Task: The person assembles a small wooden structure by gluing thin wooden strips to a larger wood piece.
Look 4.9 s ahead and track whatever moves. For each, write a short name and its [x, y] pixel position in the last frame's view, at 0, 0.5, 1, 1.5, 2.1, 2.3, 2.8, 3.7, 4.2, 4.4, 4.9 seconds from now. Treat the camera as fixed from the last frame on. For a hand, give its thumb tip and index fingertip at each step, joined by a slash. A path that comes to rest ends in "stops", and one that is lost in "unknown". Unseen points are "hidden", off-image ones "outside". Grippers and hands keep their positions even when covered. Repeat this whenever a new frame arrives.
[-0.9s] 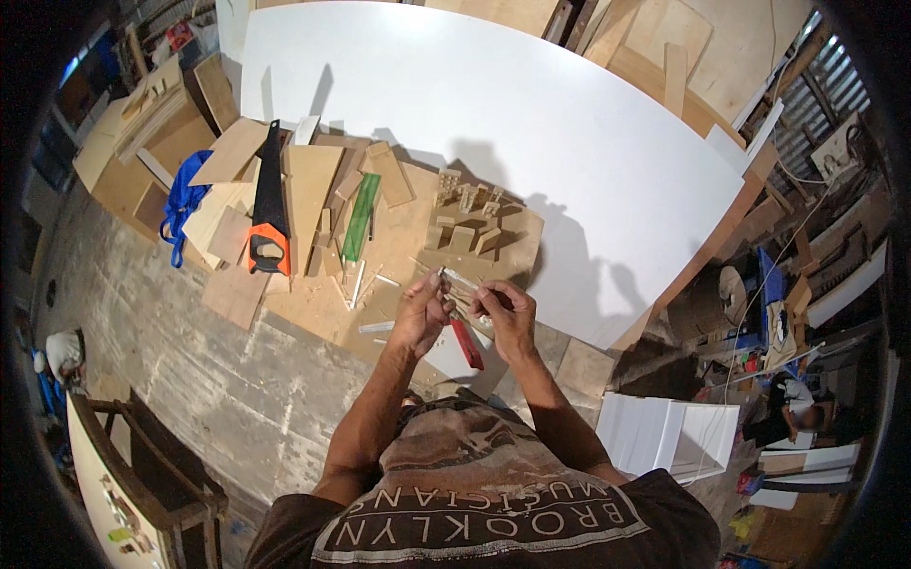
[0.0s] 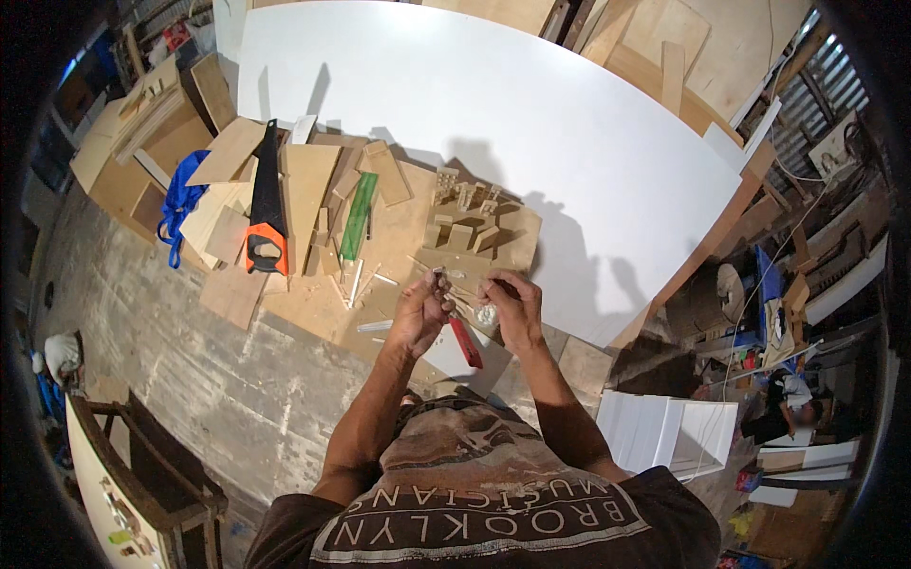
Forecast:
small clear glue tube: [471, 284] [483, 261] [521, 315] [522, 323] [520, 322] [517, 324] [508, 317] [467, 277] [430, 255] [424, 259] [426, 262]
small thin wooden strip: [437, 275] hidden hidden hidden hidden hidden [421, 297] [421, 287] [423, 283] [428, 283] [430, 283]
left hand: [430, 274]/[444, 274] [427, 277]/[433, 282] [423, 342]/[419, 331] [428, 327]/[426, 301] [429, 319]/[421, 296] [425, 315]/[417, 293] [422, 306]/[415, 290] [408, 289]/[423, 282] [412, 286]/[425, 284] [412, 287]/[427, 284] [419, 285]/[428, 292]
right hand: [490, 280]/[486, 277] [502, 264]/[499, 260] [534, 319]/[532, 317] [535, 328]/[531, 325] [527, 326]/[522, 324] [523, 327]/[517, 325] [515, 322]/[510, 319] [486, 286]/[486, 288] [443, 289]/[440, 269] stops

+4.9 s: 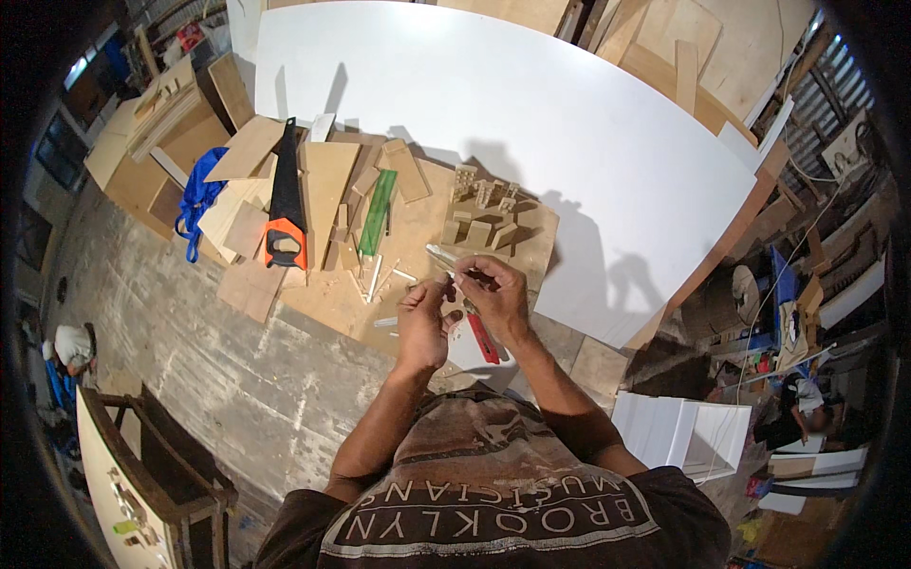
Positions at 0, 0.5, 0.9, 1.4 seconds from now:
small clear glue tube: [446, 256] [462, 255] [462, 266] [471, 272]
right hand: [460, 278]/[458, 270] [485, 269]/[481, 260] [485, 272]/[480, 267] [492, 276]/[486, 270]

